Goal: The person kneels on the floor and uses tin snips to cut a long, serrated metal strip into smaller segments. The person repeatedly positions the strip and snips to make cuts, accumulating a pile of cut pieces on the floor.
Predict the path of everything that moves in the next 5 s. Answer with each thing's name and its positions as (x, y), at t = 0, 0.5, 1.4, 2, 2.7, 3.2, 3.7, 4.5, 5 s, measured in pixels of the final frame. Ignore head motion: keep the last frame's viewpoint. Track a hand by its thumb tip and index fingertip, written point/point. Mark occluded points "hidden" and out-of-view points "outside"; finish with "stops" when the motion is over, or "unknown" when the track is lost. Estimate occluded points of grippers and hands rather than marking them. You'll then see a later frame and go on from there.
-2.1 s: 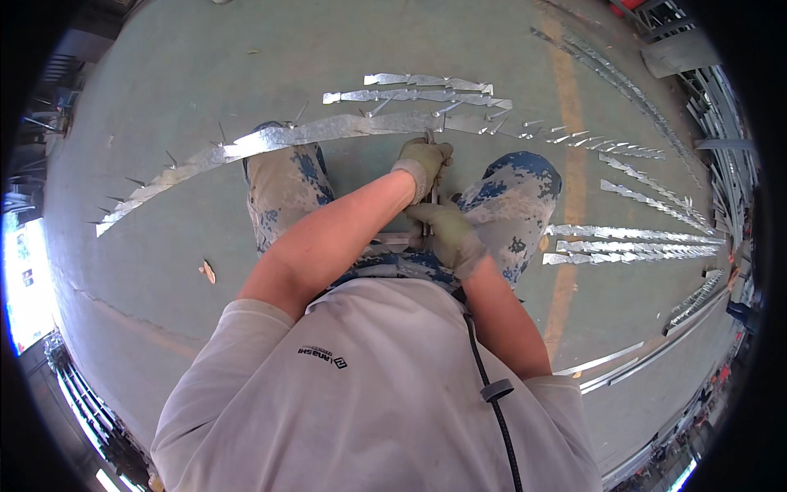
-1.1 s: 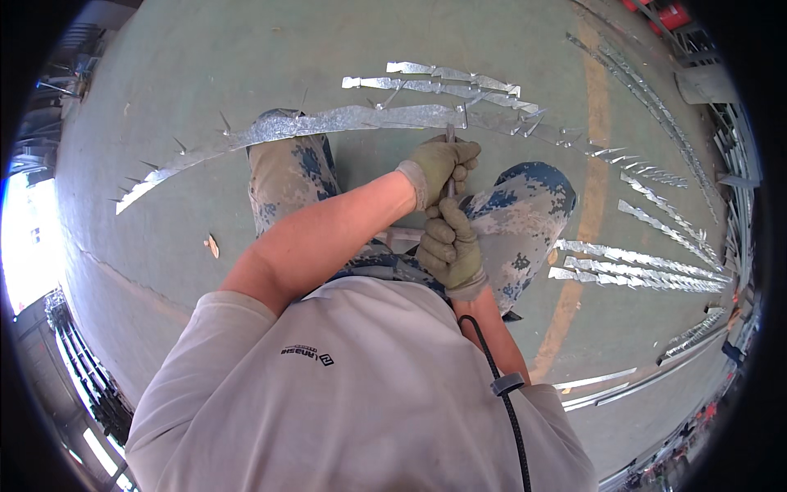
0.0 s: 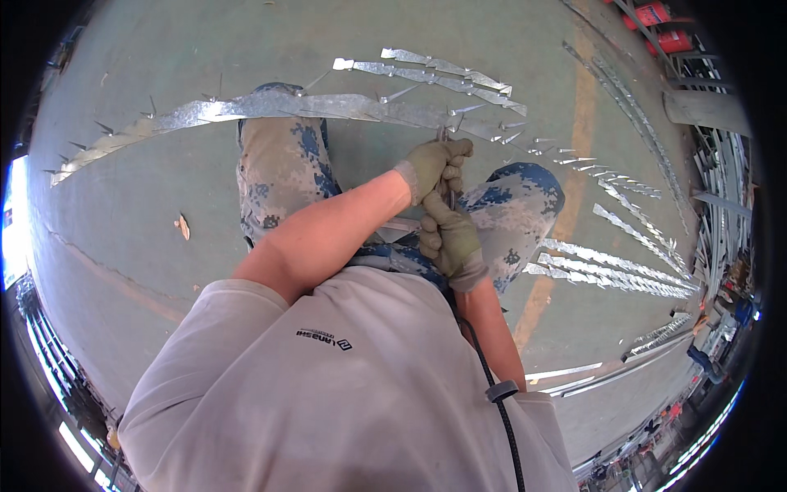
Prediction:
long serrated metal strip: (406, 113) (400, 111) (391, 102) (389, 103) (380, 100) (375, 100) (382, 101) (374, 97) (371, 103)
metal snips (pliers): (446, 176) (441, 172) (418, 170) (410, 164) (406, 165) (406, 172) stops
left hand: (470, 142)/(468, 153) (459, 144)/(463, 150) (369, 86)/(384, 81) (376, 88)/(387, 82) (431, 133)/(427, 135) (432, 131)/(425, 138) (430, 128)/(424, 134) (432, 122)/(433, 134) (415, 116)/(425, 132)
right hand: (430, 191)/(430, 201) (425, 189)/(424, 200) (412, 189)/(403, 192) (396, 184)/(394, 186) (373, 190)/(380, 191) (376, 201)/(384, 205) (394, 192)/(404, 187) (418, 184)/(396, 188) (377, 192)/(389, 195)

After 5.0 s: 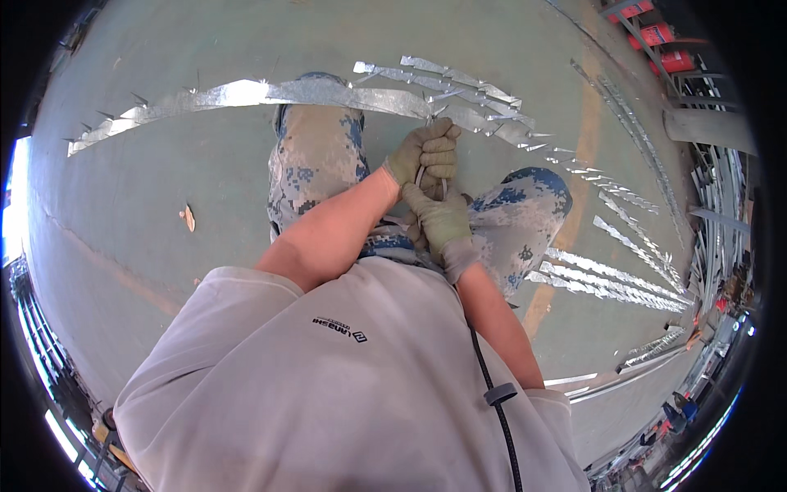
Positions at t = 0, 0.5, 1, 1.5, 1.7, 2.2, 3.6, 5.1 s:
long serrated metal strip: (406, 103) (415, 105) (420, 104) (400, 94) (446, 97) (455, 106) (440, 109) (439, 108)
metal snips (pliers): (430, 170) (427, 166) (431, 159) (417, 165) (433, 157) (481, 165) (453, 167) (456, 159)
left hand: (444, 119)/(453, 134) (442, 117)/(449, 134) (435, 116)/(456, 126) (391, 99)/(389, 84) (374, 71)/(384, 62) (438, 92)/(450, 88) (430, 93)/(442, 95) (449, 113)/(450, 116)
right hand: (406, 186)/(415, 191) (408, 188)/(407, 201) (409, 178)/(406, 193) (413, 178)/(404, 195) (417, 174)/(406, 188) (472, 177)/(459, 186) (439, 180)/(432, 183) (439, 186)/(445, 185)

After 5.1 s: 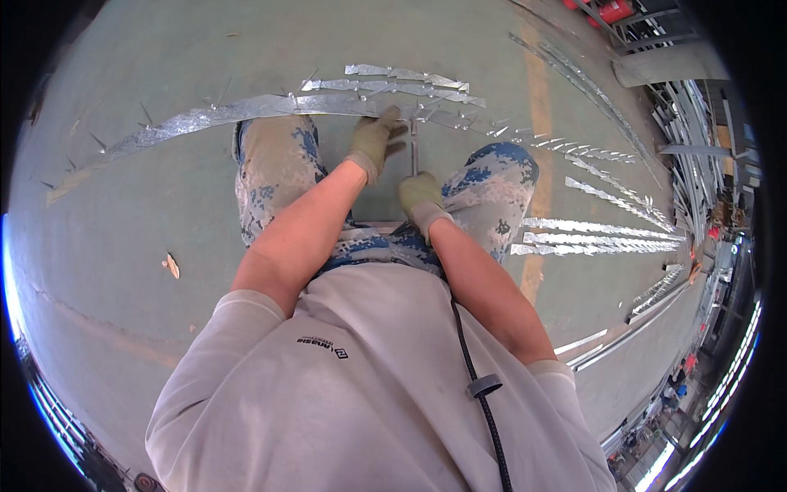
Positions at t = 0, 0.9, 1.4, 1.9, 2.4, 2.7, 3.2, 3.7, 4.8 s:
long serrated metal strip: (387, 108) (388, 105) (388, 113) (369, 111) (373, 106) (387, 113) stops
metal snips (pliers): (414, 154) (417, 160) (417, 164) (417, 157) (438, 155) (436, 169) (409, 168) stops
left hand: (397, 111)/(399, 113) (430, 125)/(431, 134) (424, 125)/(431, 133) (375, 112)/(382, 111) (345, 85)/(355, 80) (365, 94)/(373, 88) (365, 95)/(375, 91) unknown
right hand: (404, 183)/(410, 182) (427, 170)/(416, 174) (400, 177)/(408, 188) (409, 173)/(406, 184) (444, 166)/(422, 173) (436, 180)/(420, 184) (410, 185)/(403, 197) (407, 181)/(402, 193) (394, 188)/(393, 193)

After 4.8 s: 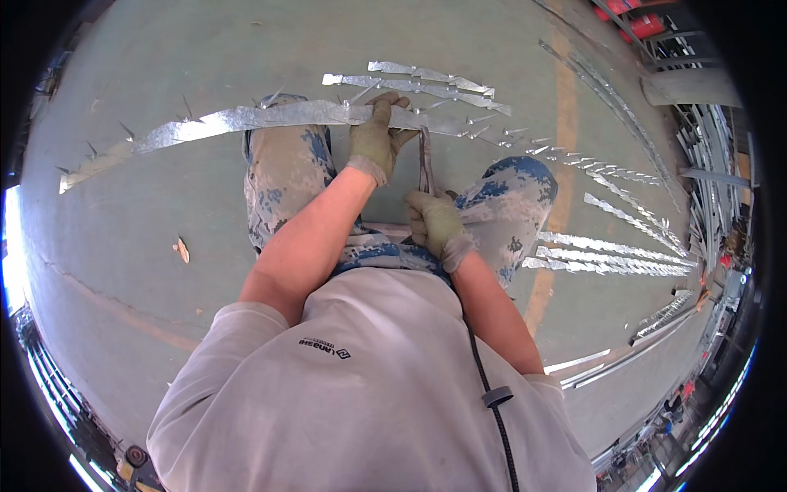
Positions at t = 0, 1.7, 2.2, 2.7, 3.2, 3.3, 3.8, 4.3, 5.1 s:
metal snips (pliers): (425, 170) (426, 175) (420, 174) (416, 173) (412, 173) (411, 173) (406, 171) stops
left hand: (386, 97)/(397, 95) (431, 129)/(443, 135) (434, 133)/(443, 143) (422, 131)/(428, 138) (378, 107)/(392, 110) (379, 107)/(392, 111) (383, 110)/(391, 111) (419, 136)/(419, 142) (431, 145)/(424, 155)
right hand: (409, 194)/(408, 198) (407, 189)/(412, 197) (408, 189)/(404, 200) (413, 184)/(396, 195) (404, 193)/(394, 198) (403, 192)/(394, 197) (395, 188)/(390, 197) (385, 188)/(388, 194) (379, 204)/(382, 204)

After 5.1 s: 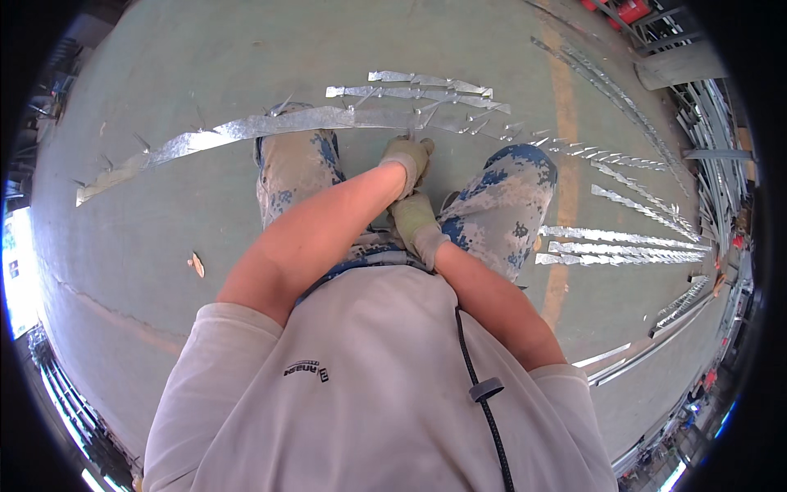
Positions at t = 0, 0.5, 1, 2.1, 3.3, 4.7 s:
long serrated metal strip: (396, 119) (393, 118) (393, 119) (393, 118) (411, 113) (400, 115)
metal snips (pliers): (411, 166) (413, 169) (419, 176) (400, 165) (449, 160) (410, 161)
left hand: (431, 145)/(425, 155) (428, 140)/(430, 154) (432, 135)/(432, 151) (329, 123)/(336, 112) (370, 96)/(388, 98) (374, 100)/(392, 99)
right hand: (386, 205)/(388, 205) (395, 198)/(403, 195) (415, 190)/(411, 197) (388, 187)/(388, 200) (455, 172)/(450, 189) (400, 178)/(400, 190)

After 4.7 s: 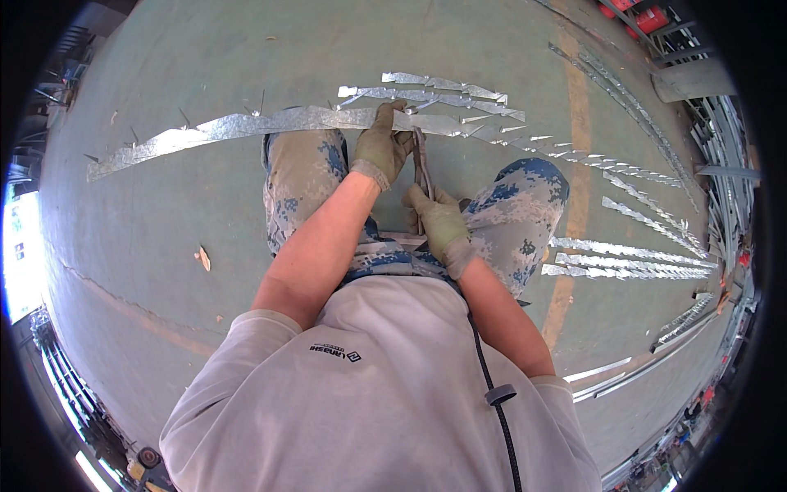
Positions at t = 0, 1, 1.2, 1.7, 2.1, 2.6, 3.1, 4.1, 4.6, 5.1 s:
long serrated metal strip: (412, 122) (411, 118) (411, 115) (405, 118) (406, 121) (412, 123) (406, 121) (397, 120) stops
metal snips (pliers): (421, 170) (424, 166) (424, 170) (422, 179) (421, 177) (417, 177) (414, 169) (402, 172) (399, 175) (406, 163)
left hand: (386, 105)/(404, 104) (419, 121)/(427, 129) (441, 136)/(442, 146) (436, 132)/(440, 141) (429, 130)/(439, 140) (423, 128)/(439, 136) (354, 103)/(367, 97) (364, 110)/(368, 100) (367, 111)/(370, 101) (372, 113)/(373, 100)
right hand: (410, 187)/(409, 199) (416, 199)/(427, 194) (408, 196)/(419, 190) (430, 185)/(418, 194) (405, 194)/(410, 201) (397, 193)/(403, 199) (413, 180)/(404, 196) (391, 188)/(389, 197) (374, 190)/(377, 199) (392, 197)/(401, 193)

